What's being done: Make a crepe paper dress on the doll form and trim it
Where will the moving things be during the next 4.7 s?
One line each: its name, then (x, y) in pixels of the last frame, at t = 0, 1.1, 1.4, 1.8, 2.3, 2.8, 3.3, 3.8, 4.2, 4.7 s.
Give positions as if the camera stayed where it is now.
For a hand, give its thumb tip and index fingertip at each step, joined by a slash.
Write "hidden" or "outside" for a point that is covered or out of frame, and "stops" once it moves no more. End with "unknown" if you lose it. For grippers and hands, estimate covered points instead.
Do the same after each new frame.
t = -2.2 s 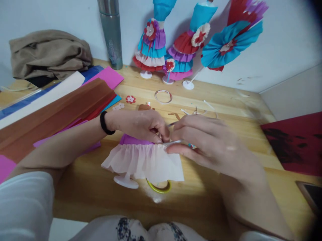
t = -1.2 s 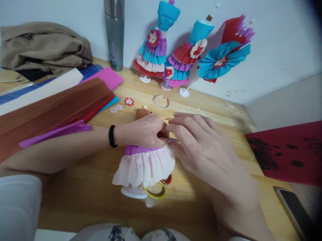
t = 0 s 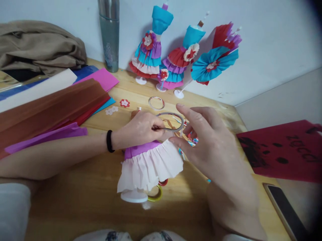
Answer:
doll form with purple and pale pink crepe dress: (145, 162) (141, 162) (139, 161) (139, 162) (142, 160) (141, 160) (138, 160) stops
thin white tape roll: (169, 122) (161, 122) (152, 113) (162, 113) (161, 112) (161, 112) (159, 113) (160, 114) (160, 114) (161, 120)
left hand: (161, 131)/(153, 138) (179, 123)/(162, 127) unknown
right hand: (176, 130)/(173, 106) (171, 132)/(162, 110) (171, 136)/(159, 115) (179, 124)/(177, 130) (172, 146)/(169, 144) (172, 149)/(175, 149) (180, 166)/(177, 161) (187, 173)/(173, 169) (213, 162)/(181, 167) unknown

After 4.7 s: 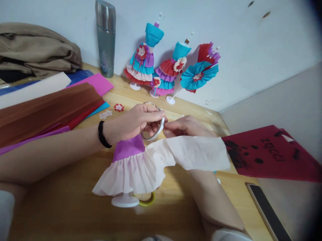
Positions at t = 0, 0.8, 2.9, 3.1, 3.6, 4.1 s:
thin white tape roll: (153, 125) (151, 125) (160, 132) (162, 134) (163, 128) (159, 118)
scissors with yellow and red handles: (146, 197) (146, 197) (146, 197) (146, 197) (146, 197) (150, 188)
left hand: (169, 116)/(163, 125) (172, 112)/(161, 124) (154, 145)/(144, 137) (159, 147)/(147, 146) (155, 139)/(157, 146) (152, 128)/(155, 132)

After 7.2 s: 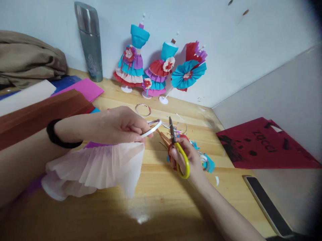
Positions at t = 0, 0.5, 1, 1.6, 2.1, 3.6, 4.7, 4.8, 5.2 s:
doll form with purple and pale pink crepe dress: (96, 164) (97, 165) (96, 162) (96, 167) (98, 166) (104, 165) (107, 162) (107, 162) (111, 162)
thin white tape roll: (151, 128) (147, 117) (146, 116) (144, 120) (143, 118) (146, 130) (149, 127) stops
scissors with yellow and red handles: (177, 151) (155, 171) (155, 173) stops
left hand: (145, 137)/(134, 142) (147, 126)/(137, 134) (142, 127)/(126, 133) (140, 131)/(129, 130) (147, 130)/(135, 133) (142, 136)/(143, 141) (146, 132)/(136, 139) (147, 131)/(135, 138) (144, 128)/(144, 138)
right hand: (166, 151)/(172, 146) (156, 163)/(155, 163) (171, 127)/(164, 124) (137, 141)/(138, 140) (138, 143)/(137, 127) (152, 141)/(145, 124) (155, 127)/(154, 123) (156, 126)/(155, 122) (159, 124)/(158, 122)

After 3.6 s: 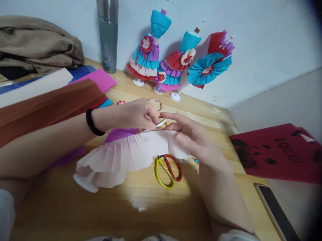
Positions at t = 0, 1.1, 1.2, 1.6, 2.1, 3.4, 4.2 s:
doll form with purple and pale pink crepe dress: (117, 153) (120, 150) (120, 150) (123, 150) (128, 151) (137, 155) (137, 156)
thin white tape roll: (159, 123) (163, 120) (163, 120) (162, 119) (164, 117) (160, 114) (161, 115)
left hand: (154, 129)/(155, 134) (160, 125)/(148, 132) (160, 124)/(148, 131) (158, 121)/(156, 131) (157, 124)/(149, 130) (157, 130)/(153, 135) (160, 132)/(157, 136)
right hand: (167, 134)/(158, 118) (170, 120)/(168, 117) (171, 120)/(169, 116) (174, 118)/(172, 116) (169, 121)/(169, 108) (192, 131)/(182, 132) (170, 136)/(170, 139)

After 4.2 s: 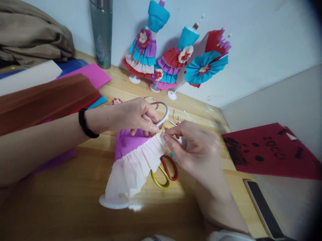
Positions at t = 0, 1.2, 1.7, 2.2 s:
thin white tape roll: (158, 114) (161, 114) (162, 116) (164, 121)
right hand: (167, 136)/(167, 140) (166, 139)/(164, 142) (166, 137)/(161, 138) (166, 134)/(160, 137)

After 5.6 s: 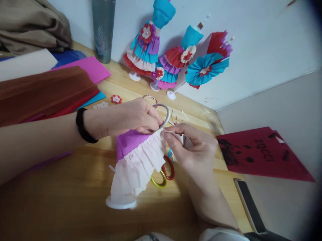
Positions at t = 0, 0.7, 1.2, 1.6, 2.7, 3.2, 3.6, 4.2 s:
thin white tape roll: (159, 118) (158, 116) (158, 117) (158, 116) (161, 115) (162, 117) (165, 119) (160, 118)
left hand: (157, 130)/(146, 130) (159, 130)/(153, 136) (158, 130)/(153, 136) (157, 130)/(154, 136) (159, 128)/(159, 135) (162, 128)/(159, 134) (165, 134)/(161, 136) (160, 127)/(157, 133)
right hand: (166, 133)/(163, 135) (166, 140)/(163, 141) (164, 143)/(157, 144) (163, 139)/(160, 141) (162, 136)/(161, 139) (164, 134)/(166, 139) (161, 135)/(167, 139) (164, 133)/(165, 135)

